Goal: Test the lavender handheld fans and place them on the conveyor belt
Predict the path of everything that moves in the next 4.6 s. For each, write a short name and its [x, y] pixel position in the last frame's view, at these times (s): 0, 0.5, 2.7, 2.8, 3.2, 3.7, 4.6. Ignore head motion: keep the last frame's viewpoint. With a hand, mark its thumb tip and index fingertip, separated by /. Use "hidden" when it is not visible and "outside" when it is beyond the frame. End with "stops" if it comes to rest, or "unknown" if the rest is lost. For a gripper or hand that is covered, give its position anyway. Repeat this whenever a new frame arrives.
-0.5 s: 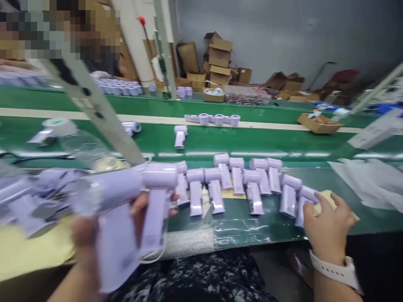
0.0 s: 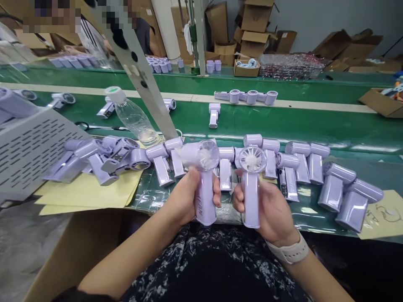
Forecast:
lavender handheld fan: [251, 183] [260, 186] hidden hidden hidden [245, 167] [240, 175]
lavender handheld fan: [204, 179] [221, 181] hidden hidden hidden hidden hidden
left hand: [192, 164]/[216, 192] [216, 175]/[224, 167] [219, 180]/[223, 160] [187, 169]/[187, 152] [92, 181]/[89, 179] [99, 175]/[99, 179] [103, 161]/[90, 172]
right hand: [258, 175]/[242, 179] [267, 176]/[254, 176] unknown

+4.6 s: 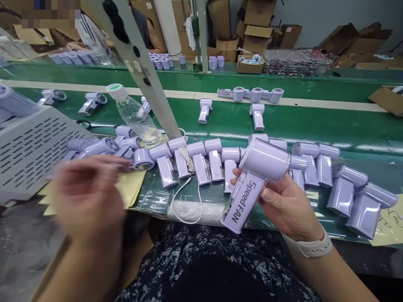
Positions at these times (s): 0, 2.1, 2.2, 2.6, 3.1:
lavender handheld fan: [253, 180] hidden hidden [227, 189] hidden
left hand: [110, 165]/[98, 176] [46, 211]/[55, 192] [133, 177]/[131, 183] [198, 183]/[193, 185] [193, 200]/[207, 188]

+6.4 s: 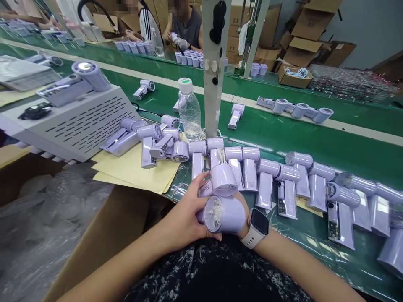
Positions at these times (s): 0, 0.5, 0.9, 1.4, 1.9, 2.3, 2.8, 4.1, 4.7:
lavender handheld fan: [222, 216] [196, 173] [231, 148] [232, 157] [212, 165] [217, 171] [278, 174] [294, 184] [295, 186]
lavender handheld fan: [220, 182] [213, 161] [251, 143] [252, 150] [239, 154] [241, 158] [225, 171] [239, 166] [245, 168]
left hand: [226, 247]/[224, 211] [184, 169]/[218, 175] [238, 133]/[258, 153] [236, 150]/[263, 168] [204, 156]/[236, 176] [208, 166]/[243, 180] [253, 176]/[247, 168] [266, 182]/[258, 168] [267, 184]/[260, 174]

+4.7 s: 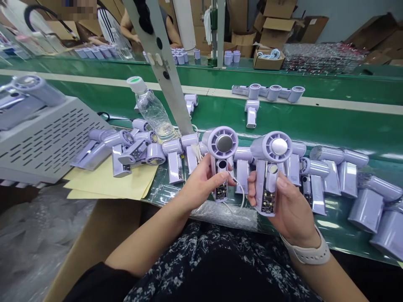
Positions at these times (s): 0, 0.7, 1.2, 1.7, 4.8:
lavender handheld fan: [271, 169] [272, 181] [270, 180] [279, 184] hidden
lavender handheld fan: [221, 160] [230, 171] [232, 174] [233, 174] hidden
lavender handheld fan: [252, 112] [252, 112] [252, 112] [252, 112] [235, 107]
lavender handheld fan: [190, 103] [190, 103] [190, 103] [190, 103] [224, 109]
left hand: [230, 173]/[227, 165] [225, 161]/[230, 162] [244, 185]/[246, 167] [234, 181]/[235, 163] [103, 220]/[134, 203]
right hand: [270, 174]/[256, 177] [287, 174]/[259, 181] [280, 172]/[264, 176] [290, 177]/[275, 178] [221, 115]/[226, 112]

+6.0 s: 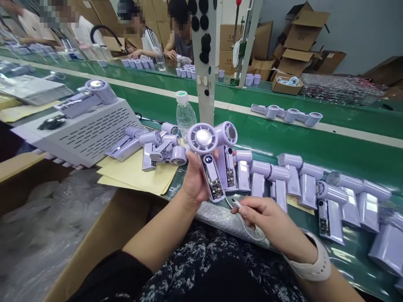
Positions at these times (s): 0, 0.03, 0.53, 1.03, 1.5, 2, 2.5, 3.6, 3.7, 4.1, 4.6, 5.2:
lavender handheld fan: [207, 159] [209, 159] [221, 162] [210, 167] [213, 173] [277, 179] [288, 186] [288, 194] [287, 193] [297, 196] [290, 197] [296, 200]
lavender handheld fan: [227, 153] [229, 152] [239, 152] [232, 158] [235, 160] [220, 170] [230, 166] [248, 175] [251, 175] [252, 176] [252, 183] [261, 186]
left hand: [192, 149]/[218, 159] [193, 148]/[220, 160] [211, 155]/[230, 167] [191, 150]/[220, 168] [195, 167]/[226, 175] [228, 177]/[233, 155] [241, 190]/[240, 176] [258, 194]/[252, 185] [260, 192]/[253, 184] [262, 190]/[256, 178] [253, 176]/[252, 178] [278, 207]/[269, 187]
right hand: [235, 206]/[232, 214] [235, 206]/[234, 218] [231, 203]/[239, 221] [239, 198]/[235, 215] [241, 199]/[238, 217] [263, 194]/[256, 179] [281, 198]/[274, 187] [284, 202]/[273, 196] [283, 199]/[274, 193] [292, 203]/[283, 195] [303, 193]/[278, 195] [305, 194]/[289, 196]

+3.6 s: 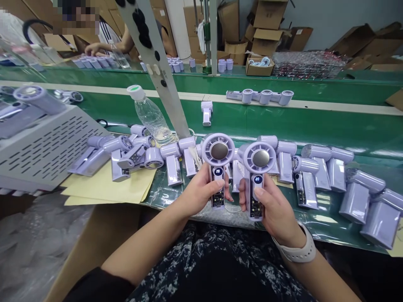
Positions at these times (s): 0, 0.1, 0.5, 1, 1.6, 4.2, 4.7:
lavender handheld fan: [258, 177] [257, 176] [265, 177] [261, 179] [266, 181] hidden hidden
lavender handheld fan: [217, 166] [221, 166] [223, 166] [225, 173] [231, 175] hidden hidden
lavender handheld fan: [172, 163] [172, 163] [172, 163] [172, 163] [172, 163] [172, 163] [163, 167]
left hand: [227, 183]/[224, 175] [230, 181]/[226, 173] [233, 178]/[230, 167] [223, 166]/[226, 168] [246, 193]/[241, 173] [207, 168]/[205, 155] [165, 169]/[151, 157]
right hand: [254, 186]/[245, 182] [253, 183]/[246, 179] [260, 185]/[253, 178] [272, 173]/[251, 180] [274, 173]/[259, 178] unknown

